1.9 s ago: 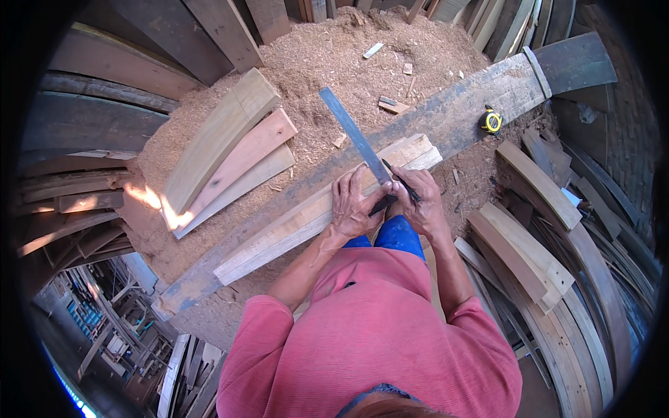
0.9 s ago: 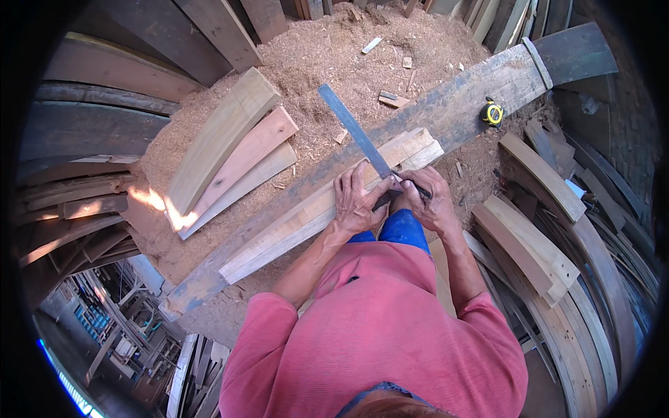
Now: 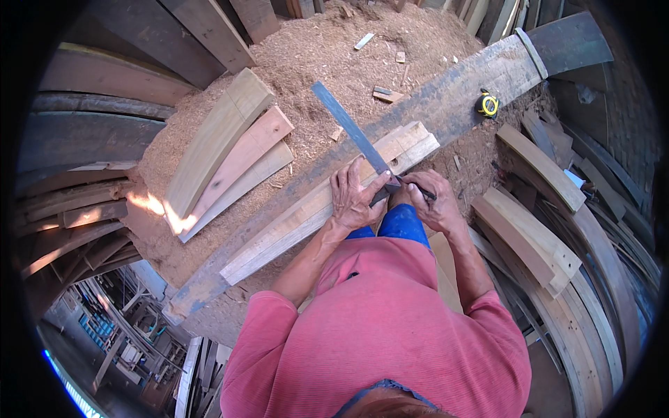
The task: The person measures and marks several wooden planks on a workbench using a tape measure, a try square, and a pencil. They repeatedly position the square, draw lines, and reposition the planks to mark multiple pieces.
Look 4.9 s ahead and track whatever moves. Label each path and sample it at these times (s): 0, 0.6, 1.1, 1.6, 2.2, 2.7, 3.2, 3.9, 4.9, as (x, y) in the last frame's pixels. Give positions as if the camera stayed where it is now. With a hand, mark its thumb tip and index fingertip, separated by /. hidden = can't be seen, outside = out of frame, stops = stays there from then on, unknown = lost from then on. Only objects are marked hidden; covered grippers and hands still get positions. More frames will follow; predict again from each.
metal try square with black handle: (355, 135) (353, 138) (353, 138) (353, 138) (352, 136) (352, 137) (353, 137) (353, 138) (461, 83)
black pencil: (416, 187) (398, 186) (399, 184) (402, 184) (398, 166) (405, 182) (414, 191) (407, 191) (491, 117)
left hand: (381, 201)/(389, 175) (374, 204)/(384, 177) (377, 203)/(386, 178) (377, 204)/(386, 177) (377, 203)/(389, 176) (377, 203)/(387, 177) (377, 203)/(386, 177) (377, 203)/(386, 175) (364, 194)/(357, 158)
right hand: (410, 187)/(405, 181) (390, 183)/(388, 192) (389, 183)/(384, 192) (395, 180)/(396, 185) (395, 169)/(393, 157) (403, 184)/(398, 178) (408, 189)/(404, 185) (402, 188)/(401, 185) (485, 113)/(486, 111)

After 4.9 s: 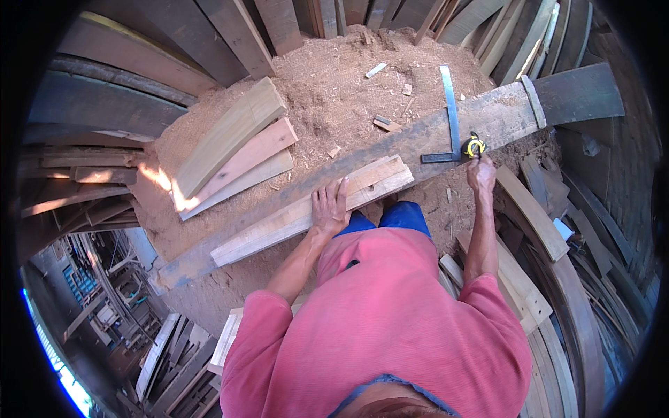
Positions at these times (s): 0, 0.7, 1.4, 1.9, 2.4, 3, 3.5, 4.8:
yellow and black tape measure: (475, 147) (487, 163) (310, 256) (283, 264) (285, 259) (289, 223) (285, 229) (289, 220)
left hand: (347, 210)/(344, 177) (352, 206)/(350, 173) (321, 238)/(325, 237) (302, 257)/(304, 246) (248, 253)/(247, 251) (228, 239)/(226, 237) (231, 241)/(221, 238) (234, 238)/(224, 236)
right hand: (474, 154)/(477, 152) (475, 161)/(489, 154) (316, 242)/(323, 230) (297, 262)/(302, 239) (316, 235)/(314, 221) (312, 204)/(315, 194) (307, 209)/(312, 199) (303, 209)/(308, 196)

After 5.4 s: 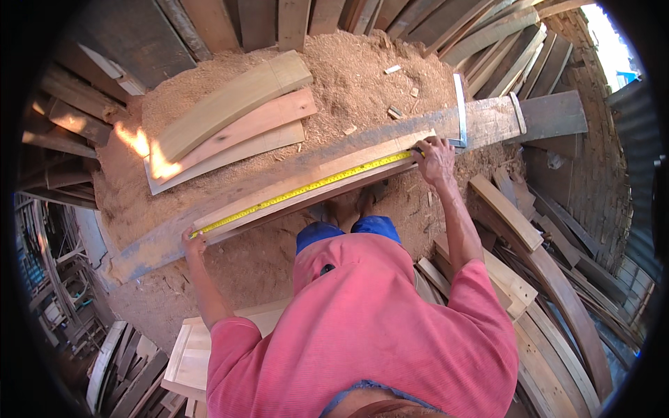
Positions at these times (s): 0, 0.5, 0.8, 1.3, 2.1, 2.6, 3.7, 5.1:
yellow and black tape measure: (419, 152) (419, 152) (417, 152) (385, 188) (468, 150) (441, 134) (447, 133) (447, 133)
light tan wooden plank: (314, 173) (314, 173) (314, 173) (314, 173) (308, 179) (310, 169) (287, 158) (276, 150)
left hand: (201, 230)/(191, 227) (194, 235)/(185, 232) (196, 235)/(187, 232) (217, 217)/(208, 208) (345, 176)/(330, 155) (335, 168)/(317, 149) (307, 147)/(291, 139) (281, 143)/(264, 141)
right hand: (411, 154)/(416, 146) (413, 160)/(416, 148) (414, 159)/(416, 148) (384, 189)/(386, 183) (468, 131)/(464, 138) (448, 125)/(460, 133) (396, 157)/(399, 162) (397, 159)/(395, 170)

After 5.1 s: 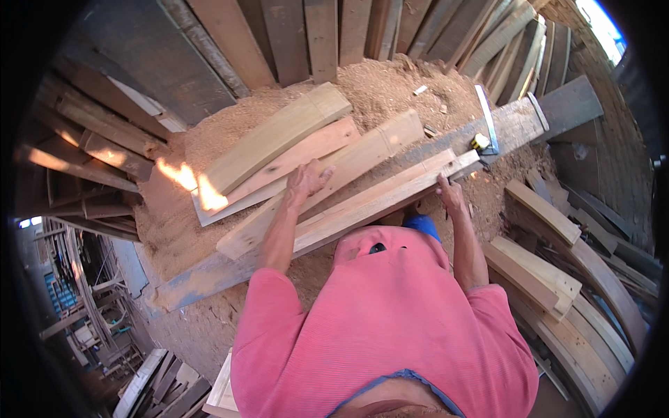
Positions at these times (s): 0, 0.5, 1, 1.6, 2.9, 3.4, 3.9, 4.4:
black pencil: (446, 211) (443, 211) (445, 209) hidden (443, 214) (447, 206) (484, 196) hidden
pale wooden plank with knot: (368, 212) (363, 210) (365, 207) (363, 206) (362, 194) (368, 197) (371, 209) (386, 222)
left hand: (333, 169)/(315, 169) (319, 163)/(302, 165) (326, 173)/(310, 172) (337, 162)/(321, 159) (359, 175)/(352, 172) (367, 209)/(354, 186) (365, 220)/(362, 201) (397, 220)/(405, 196)
right hand: (440, 174)/(438, 184) (439, 172)/(436, 183) (440, 171)/(437, 183) (438, 171)/(434, 183) (436, 213)/(436, 216) (442, 208)/(441, 210) (475, 189)/(473, 199) (491, 157)/(492, 168)

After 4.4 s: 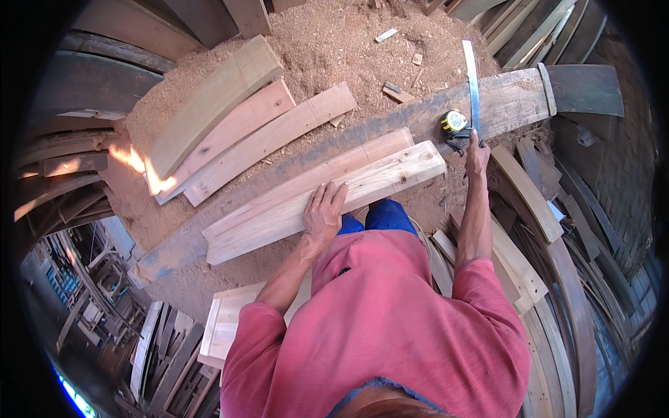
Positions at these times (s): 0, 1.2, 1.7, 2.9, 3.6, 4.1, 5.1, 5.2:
metal try square with black handle: (475, 102) (507, 124) (365, 131) (389, 111) (421, 136) (382, 163) (399, 148) (400, 148)
black pencil: hidden hidden hidden (426, 173) (443, 193) (410, 195) hidden hidden
pale wooden plank with knot: (326, 205) (314, 175) (318, 183) (316, 188) (326, 197) (323, 183) (332, 179) (332, 178)
left hand: (334, 208)/(344, 182) (328, 156)/(318, 147) (345, 182)/(337, 151) (302, 218)/(295, 177) (322, 229)/(335, 191) (321, 210)/(330, 182) (376, 184)/(394, 163) (376, 184)/(396, 160)
right hand: (472, 129)/(472, 142) (494, 154)/(490, 159) (393, 186)/(392, 187) (415, 161)/(414, 163) (440, 176)/(436, 181) (399, 189)/(397, 189) (386, 171)/(385, 172) (386, 171)/(386, 172)

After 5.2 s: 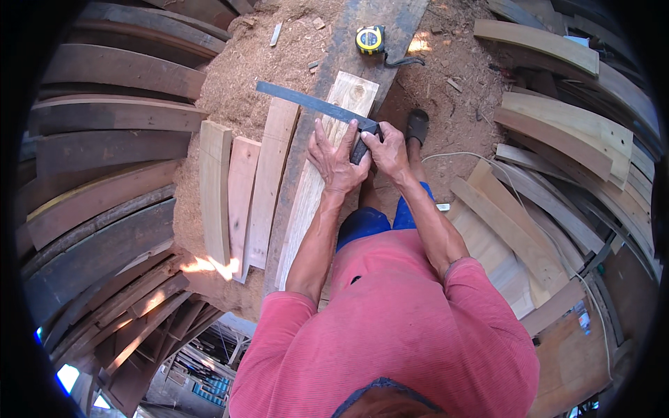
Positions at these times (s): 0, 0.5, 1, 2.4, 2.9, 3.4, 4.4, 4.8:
metal try square with black handle: (332, 110) (328, 115) (328, 112) (332, 111) (325, 107) (322, 107) (410, 71) (389, 80)
black pencil: hidden hidden hidden (402, 110) (364, 108) (351, 101) (455, 115) hidden
left hand: (366, 153)/(355, 120) (364, 157)/(354, 123) (362, 154)/(358, 123) (369, 153)/(362, 121) (373, 154)/(363, 122) (372, 154)/(362, 122) (356, 165)/(319, 134) (342, 171)/(308, 136)
right hand: (363, 135)/(367, 135) (361, 137)/(366, 140) (362, 141)/(367, 144) (397, 114)/(395, 105) (362, 111)/(359, 108) (347, 104)/(341, 99) (439, 111)/(433, 117) (425, 126)/(421, 120)

